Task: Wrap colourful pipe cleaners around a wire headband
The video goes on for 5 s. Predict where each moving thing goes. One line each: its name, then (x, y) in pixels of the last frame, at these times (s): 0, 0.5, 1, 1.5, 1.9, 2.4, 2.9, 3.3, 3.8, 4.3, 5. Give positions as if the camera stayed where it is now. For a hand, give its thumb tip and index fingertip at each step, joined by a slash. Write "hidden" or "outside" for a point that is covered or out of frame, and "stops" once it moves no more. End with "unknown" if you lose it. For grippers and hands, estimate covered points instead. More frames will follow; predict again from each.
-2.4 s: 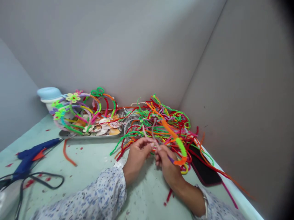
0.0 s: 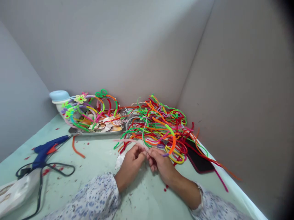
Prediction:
wire headband wrapped in orange, green and purple: (174, 139) (175, 140) (174, 141) (172, 143) (171, 145) (169, 147) (168, 149) (166, 152) (156, 166) (151, 172) (168, 148)
pale pink pipe cleaner: (137, 143) (136, 142) (138, 137) (145, 136) (146, 135) (145, 137) (144, 138) (144, 140) (147, 136) (145, 139) (140, 148)
left hand: (146, 151)/(147, 153) (146, 149)/(146, 153) (146, 150)/(146, 153) (145, 150)/(145, 155) (144, 151)/(143, 155) (143, 153)/(143, 156) (145, 149)/(144, 157) (145, 149)/(142, 157) (143, 152)/(142, 155) (142, 153)/(141, 156) (140, 154)/(144, 151)
right hand: (149, 152)/(148, 159) (149, 152)/(148, 160) (149, 153)/(148, 161) (147, 153)/(147, 162) (147, 156)/(147, 163) (147, 157)/(146, 164) (146, 156)/(146, 164) (147, 157)/(147, 166) (147, 161)/(147, 168) (147, 162)/(147, 169) (148, 156)/(148, 163)

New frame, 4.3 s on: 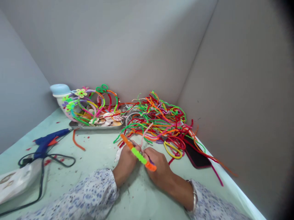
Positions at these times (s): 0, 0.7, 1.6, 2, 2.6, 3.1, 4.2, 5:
wire headband wrapped in orange, green and purple: (149, 165) (167, 143) (164, 149) (162, 149) (164, 150) (176, 135) (169, 135) (170, 138)
pale pink pipe cleaner: (145, 134) (139, 142) (138, 140) (138, 141) (138, 140) (140, 137) (136, 136) (132, 136)
left hand: (141, 147)/(140, 150) (139, 147)/(143, 145) (139, 143)/(143, 144) (139, 143)/(143, 144) (141, 143)/(144, 143) (145, 144)/(146, 149) (141, 141)/(142, 146) (142, 141)/(142, 147)
right hand: (145, 155)/(146, 162) (147, 150)/(147, 157) (147, 148)/(145, 155) (147, 148)/(145, 155) (148, 148)/(146, 154) (150, 145)/(148, 152) (151, 141)/(147, 147) (146, 147)/(144, 152)

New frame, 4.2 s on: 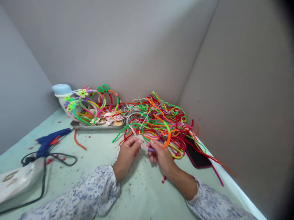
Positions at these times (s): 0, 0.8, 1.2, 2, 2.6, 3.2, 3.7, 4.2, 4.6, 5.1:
pale pink pipe cleaner: (136, 136) (133, 136) (130, 138) (127, 136) (127, 138) stops
left hand: (142, 140)/(142, 146) (142, 141)/(142, 146) (143, 142)/(141, 148) (143, 141)/(141, 150) (143, 142)/(142, 151) (142, 143)/(141, 154) stops
right hand: (152, 140)/(148, 147) (146, 146)/(145, 151) (146, 148)/(145, 153) (145, 147)/(143, 156) stops

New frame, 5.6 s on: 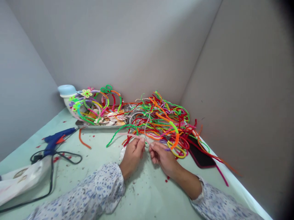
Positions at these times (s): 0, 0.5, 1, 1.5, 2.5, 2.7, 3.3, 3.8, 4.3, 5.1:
wire headband wrapped in orange, green and purple: (177, 136) (175, 142) (177, 138) (175, 142) (168, 153) (164, 156) (163, 154) (177, 140) (178, 138) (174, 143)
pale pink pipe cleaner: (133, 136) (134, 137) (134, 138) (140, 149) (134, 142) (134, 142) (135, 140) (143, 133) (150, 131) (153, 133)
left hand: (144, 139)/(144, 149) (143, 140)/(145, 148) (144, 140)/(146, 140) (146, 145)/(151, 141) (145, 143)/(143, 150) (144, 144)/(144, 150) (146, 145)/(145, 151) (146, 142)/(147, 149) (147, 142)/(148, 146) (146, 142)/(145, 147)
right hand: (151, 144)/(150, 151) (150, 144)/(149, 152) (153, 143)/(151, 149) (152, 144)/(151, 151) (151, 148)/(151, 156) (150, 151)/(151, 156) (152, 150)/(151, 156) (151, 148)/(150, 154) (151, 148)/(151, 155) (150, 149)/(151, 158)

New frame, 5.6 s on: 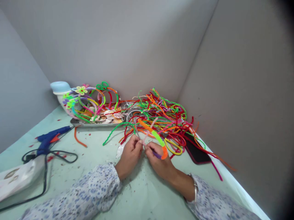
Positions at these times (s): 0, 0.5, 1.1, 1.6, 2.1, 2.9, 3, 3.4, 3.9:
wire headband wrapped in orange, green and purple: (164, 149) (163, 150) (155, 162) (158, 161) (155, 162) (150, 166) (167, 146) (175, 134) (173, 137)
pale pink pipe cleaner: (150, 129) (151, 127) (146, 129) (146, 127) (144, 128) (141, 130) (141, 135) (139, 131) (141, 135)
left hand: (143, 140)/(141, 145) (143, 140)/(143, 145) (143, 143)/(142, 146) (143, 142)/(143, 145) (143, 141)/(142, 147) (143, 142)/(141, 149) (144, 142)/(143, 147) (146, 142)/(145, 136) (145, 141)/(148, 141)
right hand: (147, 147)/(148, 156) (149, 147)/(147, 154) (146, 151)/(148, 157) (147, 149)/(149, 156) (147, 148)/(148, 155) (147, 147)/(147, 154) (149, 143)/(148, 151) stops

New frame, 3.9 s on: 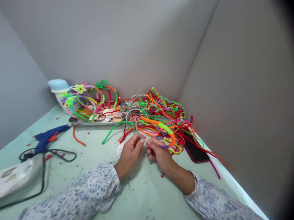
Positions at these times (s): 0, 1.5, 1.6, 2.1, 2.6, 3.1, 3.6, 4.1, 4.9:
wire headband wrapped in orange, green and purple: (173, 136) (150, 166) (149, 167) (179, 134) (178, 138) (170, 145) (163, 152) (177, 137) (176, 134)
pale pink pipe cleaner: (140, 134) (129, 139) (129, 139) (149, 145) (133, 142) (129, 142) (129, 142) (138, 139) (141, 140)
left hand: (145, 140)/(147, 140) (143, 139)/(143, 143) (143, 139)/(143, 143) (150, 146)/(150, 151) (148, 141)/(145, 150) (144, 141)/(144, 150) (143, 142)/(142, 150) (144, 140)/(146, 146) (146, 139)/(146, 142)
right hand: (148, 141)/(147, 148) (149, 144)/(148, 150) (149, 144)/(148, 150) (153, 136)/(151, 141) (148, 142)/(148, 150) (146, 143)/(146, 152) (146, 148)/(144, 153) (149, 141)/(147, 149) (148, 141)/(147, 149)

